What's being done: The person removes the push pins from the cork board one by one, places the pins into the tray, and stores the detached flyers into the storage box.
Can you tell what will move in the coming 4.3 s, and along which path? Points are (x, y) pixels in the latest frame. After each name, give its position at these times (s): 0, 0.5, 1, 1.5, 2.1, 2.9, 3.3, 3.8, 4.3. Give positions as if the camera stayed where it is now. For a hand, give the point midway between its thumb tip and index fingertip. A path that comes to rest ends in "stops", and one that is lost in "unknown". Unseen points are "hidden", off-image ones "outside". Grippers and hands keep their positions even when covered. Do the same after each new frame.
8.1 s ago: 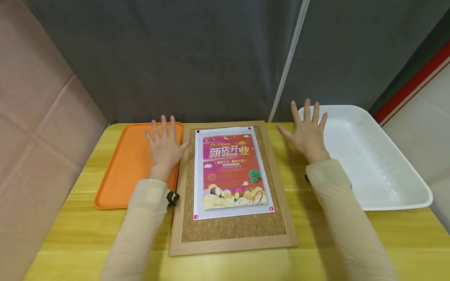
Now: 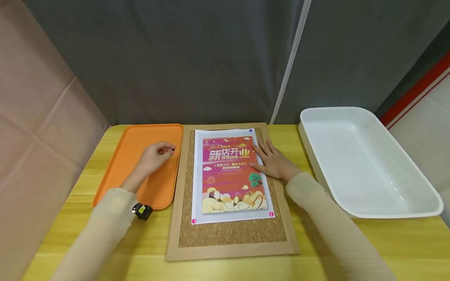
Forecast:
black push pin: (173, 149) (155, 156) stops
left hand: (172, 150) (154, 155) (153, 155) (154, 155) (165, 154) (197, 183) (199, 197) (195, 212) (192, 219)

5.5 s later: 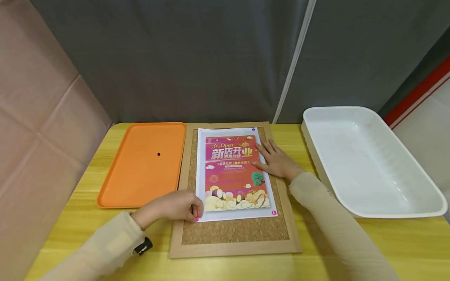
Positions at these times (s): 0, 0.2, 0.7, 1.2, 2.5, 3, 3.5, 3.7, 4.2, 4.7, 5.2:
pink push pin: (197, 219) (196, 219) (197, 220) (198, 220) hidden (194, 184) (173, 164) (166, 161) stops
left hand: (196, 223) (196, 223) (194, 222) (193, 223) (193, 220) (192, 188) (173, 166) (164, 163) (159, 163) stops

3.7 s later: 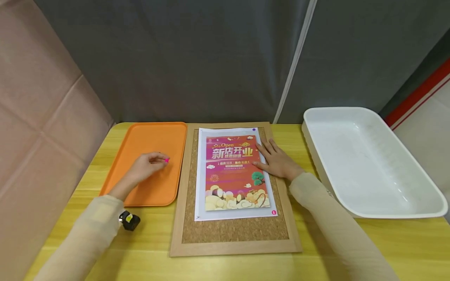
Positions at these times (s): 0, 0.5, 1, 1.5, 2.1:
left hand: (165, 163) (160, 162) (161, 163) (161, 163) (178, 148)

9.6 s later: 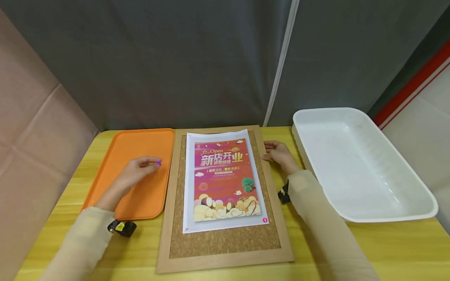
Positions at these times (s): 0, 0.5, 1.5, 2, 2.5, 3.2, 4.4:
purple push pin: (159, 163) (143, 165) (144, 169) stops
left hand: (158, 163) (142, 165) (141, 167) (168, 158) (234, 191) (265, 217) (268, 225)

